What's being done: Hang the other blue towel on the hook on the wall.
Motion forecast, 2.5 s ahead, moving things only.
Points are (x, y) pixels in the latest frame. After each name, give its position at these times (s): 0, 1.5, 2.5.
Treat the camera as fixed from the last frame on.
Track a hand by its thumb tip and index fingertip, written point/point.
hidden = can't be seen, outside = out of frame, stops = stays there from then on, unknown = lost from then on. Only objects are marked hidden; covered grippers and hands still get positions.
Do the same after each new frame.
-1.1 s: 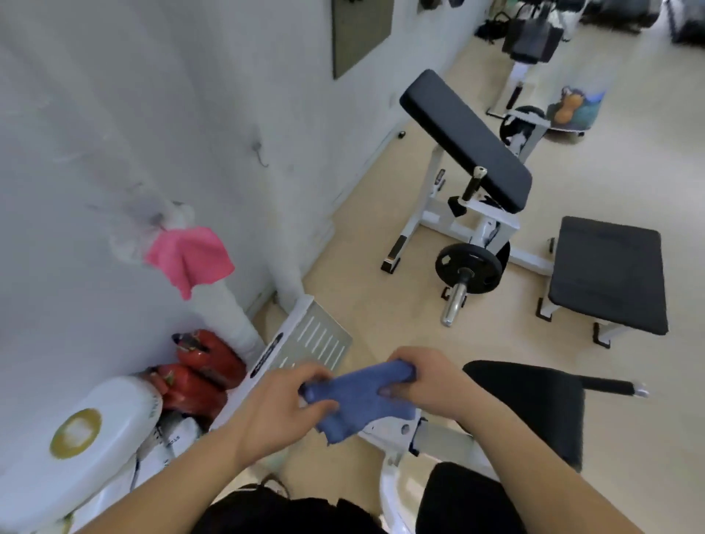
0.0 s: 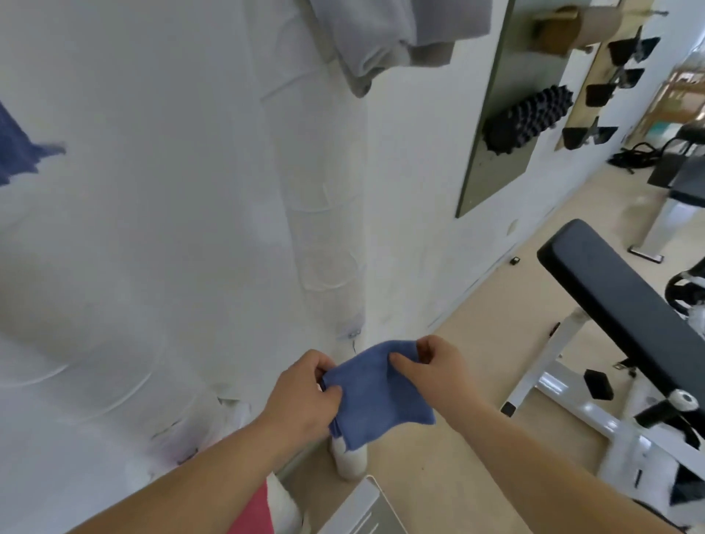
blue towel: (377, 394) (375, 389) (370, 381)
left hand: (329, 388)/(334, 379) (358, 363)/(364, 351) (352, 354)/(353, 365)
right hand: (397, 354)/(411, 364) (369, 358)/(356, 349) (369, 362)/(358, 355)

